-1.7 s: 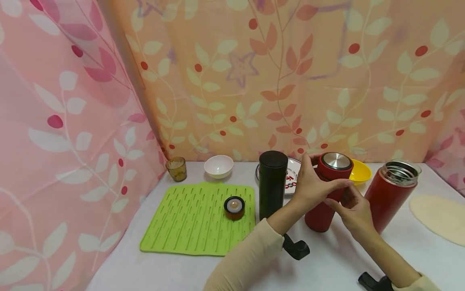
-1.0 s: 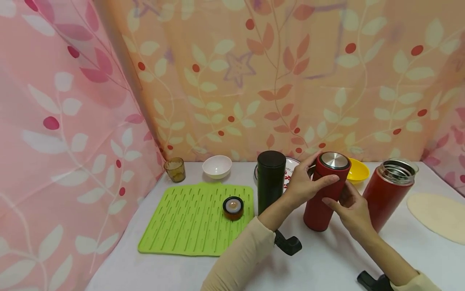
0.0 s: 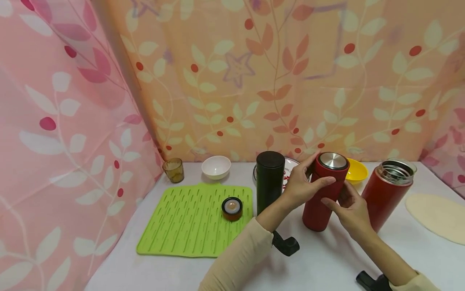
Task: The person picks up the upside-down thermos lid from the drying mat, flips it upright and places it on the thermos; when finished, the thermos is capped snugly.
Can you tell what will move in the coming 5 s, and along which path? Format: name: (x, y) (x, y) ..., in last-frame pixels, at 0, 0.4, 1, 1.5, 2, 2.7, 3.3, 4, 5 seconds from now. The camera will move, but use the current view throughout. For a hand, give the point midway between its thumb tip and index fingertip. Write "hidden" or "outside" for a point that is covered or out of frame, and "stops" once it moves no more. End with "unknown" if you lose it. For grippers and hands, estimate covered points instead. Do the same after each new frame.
left hand: (329, 164) (334, 164) (332, 164) (330, 164) (331, 165) (329, 164) (321, 183) (237, 203) (232, 206)

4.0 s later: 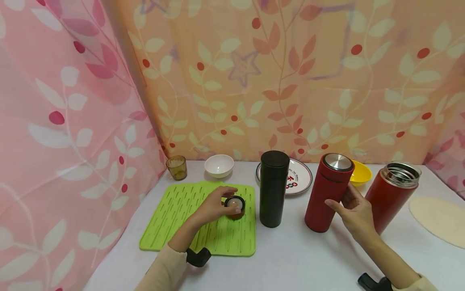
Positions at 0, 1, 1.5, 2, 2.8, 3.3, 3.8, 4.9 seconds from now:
wide red thermos lid with steel top: (235, 207) (234, 205) (238, 185) (282, 199) (289, 199) (294, 201) (296, 202) (336, 175)
left hand: (239, 202) (235, 204) (235, 186) (277, 200) (279, 193) (283, 203) (289, 203) (333, 175)
right hand: (334, 188) (334, 188) (359, 180) (308, 197) (301, 196) (304, 192) (304, 203) (411, 186)

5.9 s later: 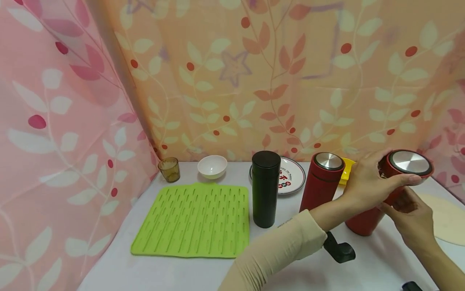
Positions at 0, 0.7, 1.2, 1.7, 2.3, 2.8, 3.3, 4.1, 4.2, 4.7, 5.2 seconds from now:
wide red thermos lid with steel top: (406, 167) (393, 167) stops
left hand: (413, 169) (400, 166) (393, 164) (395, 166) (396, 166) (396, 166) (394, 167) (392, 166) (389, 166) (391, 167) (393, 168)

